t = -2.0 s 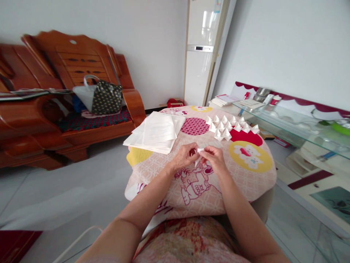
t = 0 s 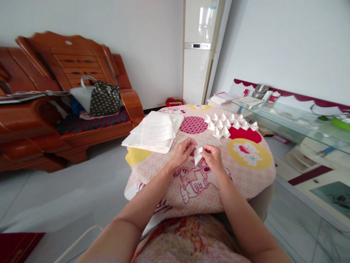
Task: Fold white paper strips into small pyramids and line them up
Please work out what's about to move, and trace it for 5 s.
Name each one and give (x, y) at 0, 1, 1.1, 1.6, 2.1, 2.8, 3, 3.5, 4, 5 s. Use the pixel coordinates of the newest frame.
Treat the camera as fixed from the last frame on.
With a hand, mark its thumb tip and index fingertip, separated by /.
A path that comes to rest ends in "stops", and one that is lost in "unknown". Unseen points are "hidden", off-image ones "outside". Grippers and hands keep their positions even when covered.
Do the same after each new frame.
small folded white paper: (198, 155) (199, 155) (199, 156) (199, 155) (203, 149) (198, 147) (194, 146) (197, 153) stops
left hand: (195, 145)/(196, 147) (200, 147)/(195, 153) (200, 148)/(196, 154) (201, 149)/(197, 154) (193, 146)/(192, 150) (191, 144)/(192, 136) (188, 142)/(189, 136) (197, 152)/(199, 146) (202, 154)/(199, 149) (202, 153)/(201, 150)
right hand: (201, 152)/(203, 156) (203, 146)/(203, 152) (201, 149)/(201, 152) (202, 148)/(203, 152) (213, 143)/(215, 146) (208, 150)/(209, 148) (206, 150)/(205, 148) (200, 150)/(199, 151) (202, 149)/(202, 151) (203, 148)/(203, 151)

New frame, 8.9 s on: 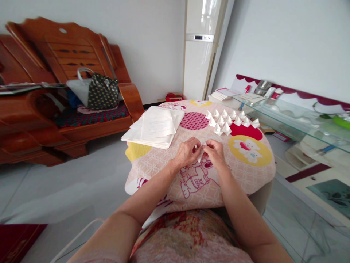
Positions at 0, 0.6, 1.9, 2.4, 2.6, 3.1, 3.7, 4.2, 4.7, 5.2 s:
left hand: (200, 148)/(199, 150) (197, 146)/(199, 149) (199, 144)/(197, 149) (199, 143)/(200, 142) (198, 143)/(202, 141) (202, 144)/(203, 146) (199, 141)/(198, 146) (196, 137)/(198, 143) (197, 139)/(198, 143) (195, 137)/(191, 143)
right hand: (202, 147)/(205, 150) (203, 147)/(203, 149) (204, 143)/(205, 147) (207, 141)/(206, 147) (205, 142)/(203, 148) (202, 143)/(200, 145) (201, 145)/(201, 148) (201, 146)/(202, 148) (199, 148)/(200, 149) (202, 144)/(199, 150)

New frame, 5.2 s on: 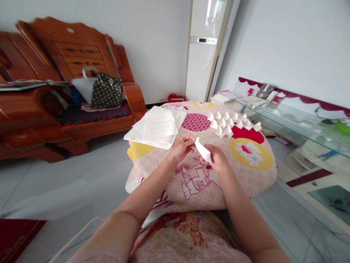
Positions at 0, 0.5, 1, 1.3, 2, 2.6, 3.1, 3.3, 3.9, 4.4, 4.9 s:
small folded white paper: (203, 150) (199, 146) (202, 150) (203, 149) (198, 141) (199, 144) (198, 142) (201, 144) (198, 147) (196, 151) (193, 147)
left hand: (198, 138)/(193, 144) (194, 137)/(190, 142) (204, 146)/(201, 149) (206, 145)/(202, 149) (199, 140)/(198, 142) (200, 142)/(199, 144) (200, 140)/(199, 142) (202, 142)/(200, 144) (198, 139)/(196, 144) (200, 147)/(197, 148) (195, 138)/(192, 144)
right hand: (204, 146)/(201, 152) (207, 146)/(207, 152) (207, 143)/(207, 149) (206, 143)/(206, 148) (205, 144)/(205, 150) (199, 153)/(200, 159) (206, 142)/(204, 147) (205, 144)/(206, 149) (202, 147)/(203, 150) (200, 150)/(203, 155) (205, 145)/(203, 149)

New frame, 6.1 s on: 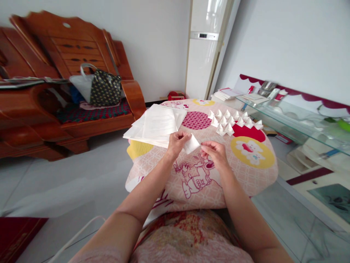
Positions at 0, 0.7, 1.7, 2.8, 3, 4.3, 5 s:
small folded white paper: (191, 144) (195, 146) (195, 145) (202, 147) stops
left hand: (194, 134)/(189, 142) (197, 135)/(191, 142) (195, 136)/(191, 142) (201, 139)/(195, 147) (200, 138)/(194, 147) (201, 152)/(200, 154) (200, 150)/(202, 151)
right hand: (201, 147)/(201, 146) (198, 148)/(200, 154) (195, 150)/(198, 156) (207, 142)/(208, 151) (207, 142)/(208, 150) (205, 151)/(209, 153) (208, 148)/(203, 151)

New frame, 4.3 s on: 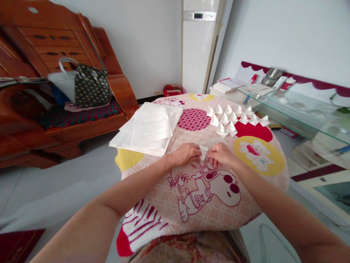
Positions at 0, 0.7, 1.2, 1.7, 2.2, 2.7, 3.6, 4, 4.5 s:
small folded white paper: (203, 152) (202, 152) (200, 152) (200, 153) (200, 153) (199, 154) (198, 143) (199, 144) (199, 146)
left hand: (200, 157)/(199, 160) (199, 156)/(201, 157) (196, 158)/(195, 160) (195, 148)/(194, 152) (194, 148)/(193, 150) (194, 148)/(192, 150) (196, 136)/(190, 139) (197, 137)/(191, 139) (197, 139)/(191, 141)
right hand: (205, 156)/(209, 159) (207, 152)/(202, 156) (207, 154)/(204, 160) (204, 149)/(206, 153) (203, 148)/(205, 153) (202, 148)/(203, 152) (208, 135)/(207, 144) (205, 141)/(205, 145) (205, 142)/(206, 148)

